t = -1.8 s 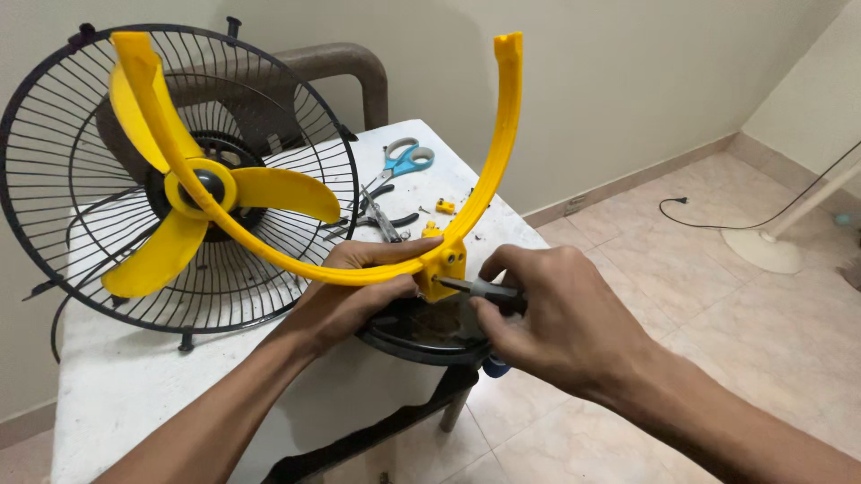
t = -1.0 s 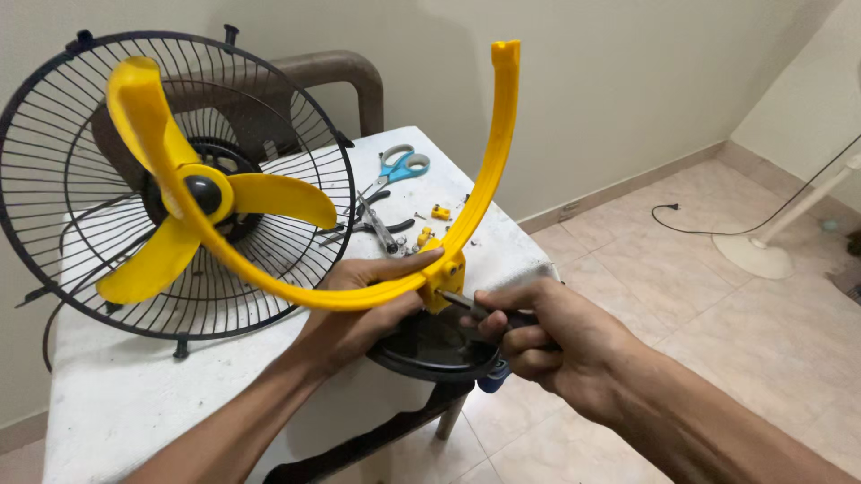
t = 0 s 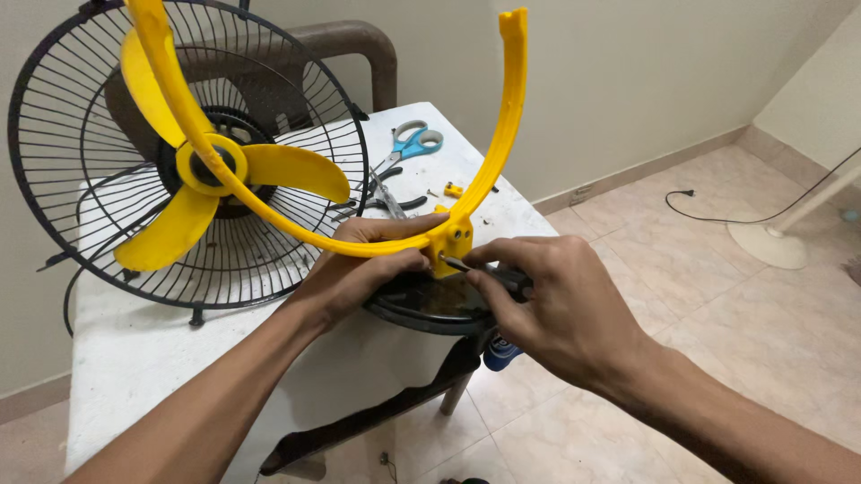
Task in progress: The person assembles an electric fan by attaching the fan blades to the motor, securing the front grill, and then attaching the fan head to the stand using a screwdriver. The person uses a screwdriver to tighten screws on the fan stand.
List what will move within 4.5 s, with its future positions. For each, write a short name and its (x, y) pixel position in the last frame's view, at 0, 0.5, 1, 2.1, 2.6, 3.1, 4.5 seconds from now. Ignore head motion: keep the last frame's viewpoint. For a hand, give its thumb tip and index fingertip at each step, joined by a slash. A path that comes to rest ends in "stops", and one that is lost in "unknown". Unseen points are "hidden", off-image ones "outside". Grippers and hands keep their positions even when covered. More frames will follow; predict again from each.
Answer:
fan stand with yellow curved bracket and black base: (448, 249) (448, 247) (450, 248) (428, 187) (442, 160) (444, 183) (462, 169)
dark-handled screwdriver: (482, 273) (482, 271) (482, 271) (481, 255) hidden hidden hidden
left hand: (420, 261)/(443, 219) (419, 260)/(442, 219) (422, 265)/(445, 219) (392, 183)/(414, 160) (407, 166)/(418, 133) (91, 134)/(175, 171) (107, 115)/(176, 160)
right hand: (477, 279)/(469, 258) (479, 279)/(470, 257) (473, 287)/(470, 264) (467, 208)/(476, 213) (523, 119)/(406, 136) (489, 212)/(471, 178) (469, 211)/(473, 161)

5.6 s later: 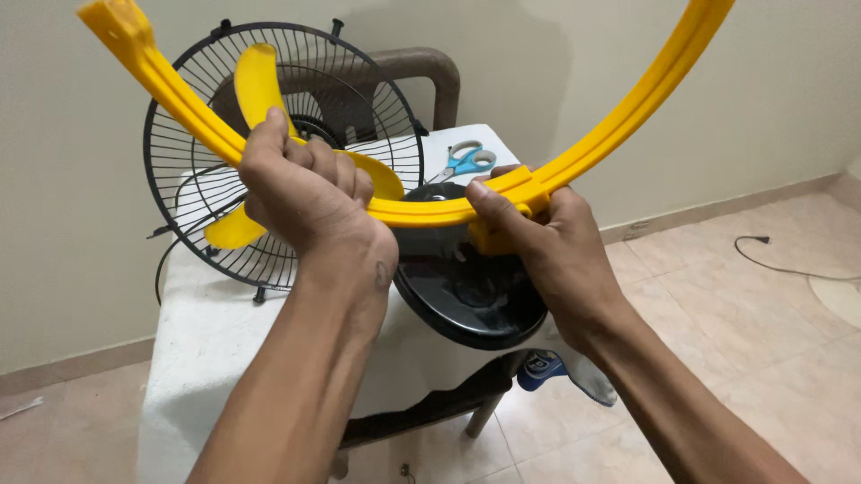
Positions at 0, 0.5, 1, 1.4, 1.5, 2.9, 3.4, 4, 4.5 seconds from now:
fan stand with yellow curved bracket and black base: (506, 208) (508, 199) (554, 184) (568, 181) (588, 174) (525, 223) (536, 207) (576, 219) (589, 237)
left hand: (269, 112)/(287, 165) (295, 132)/(324, 149) (242, 54)/(272, 93) (247, 27)/(281, 69) (307, 2)/(313, 70) (278, 145)/(317, 185) (308, 184)/(353, 202) (367, 185)/(402, 189) (385, 201)/(419, 213)
right hand: (480, 188)/(480, 201) (483, 233)/(482, 215) (540, 219)/(538, 187) (544, 219)/(536, 184) (556, 213)/(548, 177) (496, 256)/(494, 221) (690, 214)/(657, 219) (654, 467)/(656, 476) outside

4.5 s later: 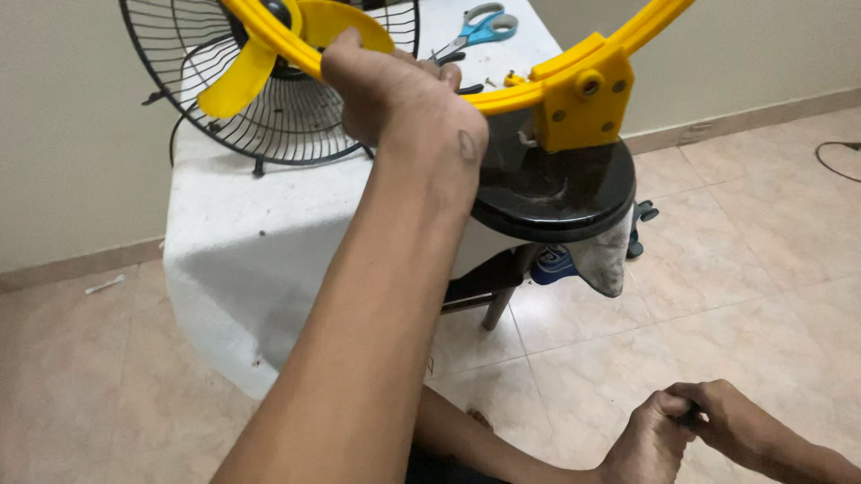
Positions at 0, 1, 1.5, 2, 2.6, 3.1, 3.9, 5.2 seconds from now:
fan stand with yellow curved bracket and black base: (583, 98) (493, 30) (496, 27) (491, 93) (495, 102) (498, 96) (491, 98) (488, 98)
black knob screw: (691, 415) (573, 9) (539, 12) (536, 120) (532, 122) (529, 103) (529, 98) (522, 94)
left hand: (347, 48)/(384, 63) outside/(346, 4) outside/(346, 19) (326, 68)/(365, 109) (329, 95)/(377, 121) (333, 97)/(379, 119) (326, 91)/(373, 113) (320, 94)/(367, 118)
right hand: (675, 422)/(662, 411) (556, 29)/(573, 12) (526, 24)/outside (561, 98)/(533, 124) (564, 88)/(530, 152) (539, 91)/(554, 107) (511, 120)/(542, 81) (515, 88)/(532, 50)

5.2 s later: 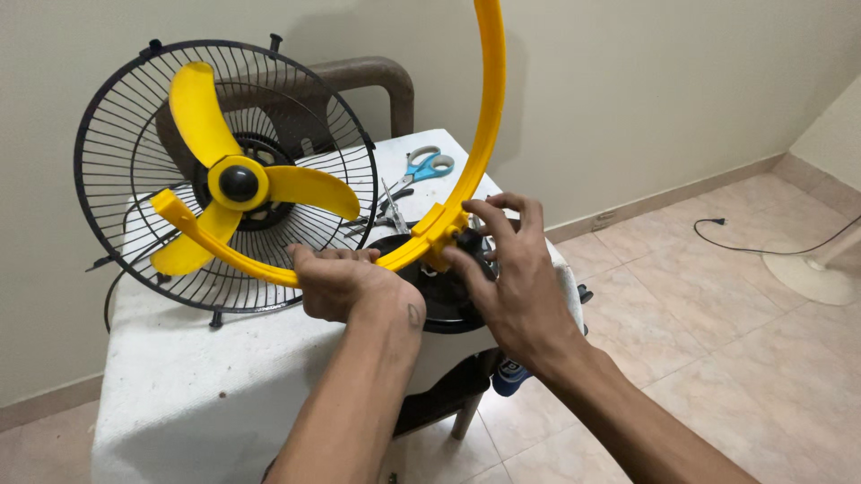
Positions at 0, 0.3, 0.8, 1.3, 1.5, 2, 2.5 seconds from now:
right hand: (461, 239)/(468, 205) (456, 235)/(466, 204) (448, 243)/(473, 207) (458, 236)/(467, 202) (457, 226)/(469, 197) (453, 220)/(474, 190) (466, 226)/(479, 201)

